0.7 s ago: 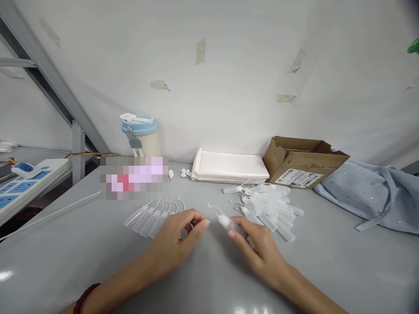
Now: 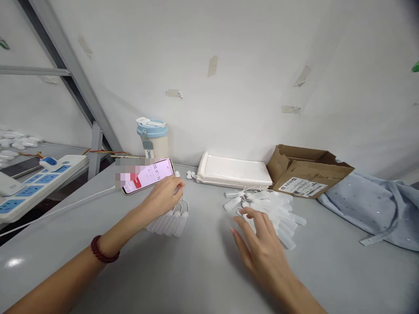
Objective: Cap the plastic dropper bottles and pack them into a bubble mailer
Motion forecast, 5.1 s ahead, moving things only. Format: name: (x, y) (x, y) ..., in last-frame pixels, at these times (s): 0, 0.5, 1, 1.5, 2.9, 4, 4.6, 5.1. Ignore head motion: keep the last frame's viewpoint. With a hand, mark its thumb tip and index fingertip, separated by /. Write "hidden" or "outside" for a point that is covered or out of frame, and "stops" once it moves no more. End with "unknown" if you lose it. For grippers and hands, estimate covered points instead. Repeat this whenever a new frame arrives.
translucent plastic dropper bottle: (246, 226) (251, 233) (257, 241) stops
translucent plastic dropper bottle: (181, 224) (181, 224) (181, 224) (182, 223) (223, 231) (230, 239) (229, 240) (230, 250)
small white needle-tip cap: hidden hidden (185, 186) (182, 181) (219, 219) (220, 232) (222, 238) (220, 245)
left hand: (181, 187)/(184, 190) (196, 182)/(195, 175) (191, 186)/(191, 180) (185, 182)/(182, 181) (221, 221)/(221, 222) (221, 226)/(211, 243) (223, 238)/(219, 250) (220, 246)/(212, 261)
right hand: (237, 228)/(233, 220) (232, 233)/(226, 226) (207, 243)/(202, 232) (169, 249)/(180, 214) (225, 250)/(223, 227) (235, 254)/(227, 237) (239, 245)/(230, 238) (232, 258)/(219, 242)

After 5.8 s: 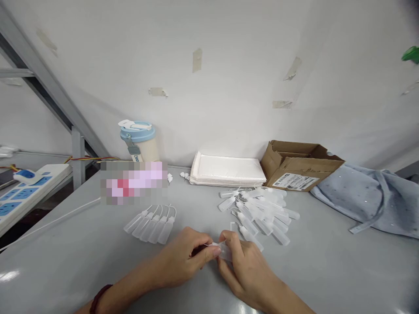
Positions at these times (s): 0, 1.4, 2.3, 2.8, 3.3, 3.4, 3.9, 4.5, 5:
translucent plastic dropper bottle: (225, 252) (242, 217) hidden hidden hidden hidden hidden hidden hidden
translucent plastic dropper bottle: (166, 231) (166, 231) (166, 231) (166, 231) (169, 230) (170, 230) (214, 229) (213, 240) (215, 246)
small white needle-tip cap: (215, 247) (235, 209) hidden hidden hidden hidden hidden hidden hidden
small white needle-tip cap: hidden hidden hidden (170, 188) (172, 195) (174, 197) (191, 208) (207, 230) (208, 238)
left hand: (219, 248)/(200, 267) (205, 222)/(208, 219) (190, 182)/(191, 176) (172, 192)/(175, 186) (177, 198)/(178, 191) (178, 199)/(179, 192) (193, 212)/(193, 206) (208, 232)/(209, 226) (208, 243)/(213, 235)
right hand: (222, 252)/(216, 242) (241, 219)/(238, 205) (242, 215)/(237, 207) (216, 227)/(210, 218) (156, 251)/(170, 218) (158, 247)/(169, 222) (222, 242)/(210, 215) (219, 254)/(206, 226) (217, 253)/(205, 236)

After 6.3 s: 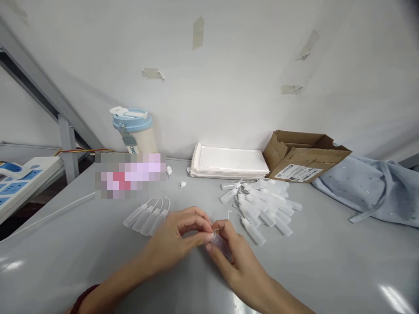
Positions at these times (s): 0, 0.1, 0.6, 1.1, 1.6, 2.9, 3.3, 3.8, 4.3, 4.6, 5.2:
translucent plastic dropper bottle: (220, 242) (219, 240) (218, 244) (218, 236) (218, 239) (217, 240) (218, 241) (216, 241) (220, 246) (217, 230) (222, 242)
small white needle-tip cap: (212, 235) (210, 232) (209, 238) (209, 233) (209, 239) (211, 238) (210, 239) (208, 238) (211, 244) (208, 229) (213, 240)
left hand: (212, 234)/(211, 239) (214, 232)/(211, 233) (213, 240)/(211, 237) (211, 240)/(210, 240) (208, 241)/(212, 242) (213, 235)/(209, 249) (211, 240)/(205, 258) (214, 238)/(207, 252) (209, 247)/(201, 262) (206, 225)/(199, 247) (218, 244)/(208, 262)
right hand: (209, 244)/(207, 238) (211, 242)/(209, 238) (212, 245)/(209, 240) (216, 240)/(209, 236) (214, 243)/(211, 238) (214, 246)/(210, 239) (214, 247)/(213, 239) (212, 245)/(210, 243) (211, 253)/(211, 241) (219, 233)/(213, 225) (226, 231)/(232, 257)

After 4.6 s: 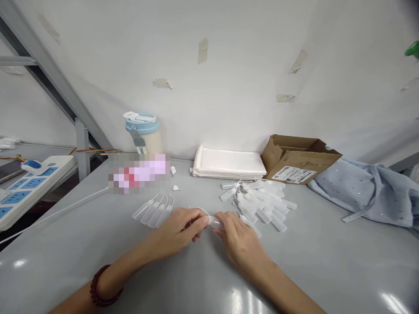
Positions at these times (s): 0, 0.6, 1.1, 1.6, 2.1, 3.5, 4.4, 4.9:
translucent plastic dropper bottle: (218, 223) (222, 234) (228, 240) (229, 225) hidden hidden hidden hidden
translucent plastic dropper bottle: (164, 217) (164, 217) (164, 217) (164, 217) (164, 217) (170, 221) (223, 223) (222, 223)
small white needle-tip cap: (210, 221) (215, 231) (221, 240) (221, 224) hidden hidden hidden hidden
small white needle-tip cap: (175, 188) (175, 188) (175, 188) (175, 188) hidden (168, 176) (218, 220) (213, 212)
left hand: (209, 217)/(201, 236) (219, 234)/(210, 250) (220, 244)/(219, 252) (216, 228)/(217, 223) (178, 187)/(186, 187) (175, 176)/(171, 172) (220, 225)/(218, 221) (213, 212)/(212, 212)
right hand: (220, 225)/(214, 219) (226, 223)/(231, 246) (227, 217)/(238, 245) (230, 211)/(240, 238) (250, 194)/(250, 182) (161, 233)/(169, 213) (226, 235)/(219, 209) (230, 233)/(217, 214)

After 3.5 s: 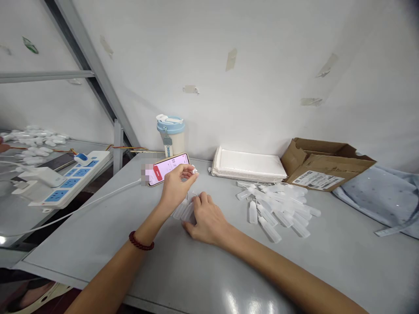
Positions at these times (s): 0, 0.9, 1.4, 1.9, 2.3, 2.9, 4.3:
translucent plastic dropper bottle: (192, 215) (243, 221) (242, 221) (240, 228) (244, 229) (245, 227) (240, 226)
small white needle-tip cap: (194, 172) (246, 213) (242, 206) (241, 212) (242, 219) stops
left hand: (198, 173)/(194, 169) (243, 221)/(240, 217) (236, 209)/(233, 209) (235, 215)/(236, 215) (233, 222)/(238, 222) (235, 222)/(240, 223) (238, 218)/(230, 235)
right hand: (184, 225)/(190, 207) (246, 233)/(239, 207) (250, 232)/(237, 211) (248, 244)/(232, 221) (248, 241)/(240, 235) (248, 237)/(242, 234) (245, 239)/(234, 233)

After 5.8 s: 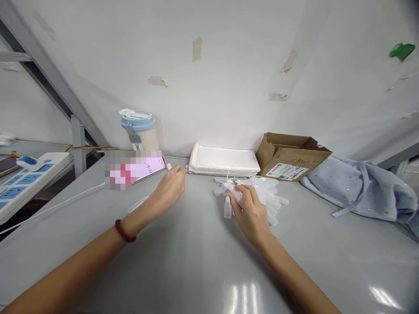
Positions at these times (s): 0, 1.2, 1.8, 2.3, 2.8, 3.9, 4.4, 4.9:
translucent plastic dropper bottle: (151, 211) (151, 211) (152, 210) (209, 192) (228, 208) (215, 223) stops
small white needle-tip cap: hidden hidden hidden (203, 218) (209, 203) (211, 209) stops
right hand: (233, 195)/(231, 189) (161, 216)/(163, 205) (150, 223)/(156, 211) (210, 201)/(210, 181) (226, 215)/(225, 204) (211, 227)/(210, 216) stops

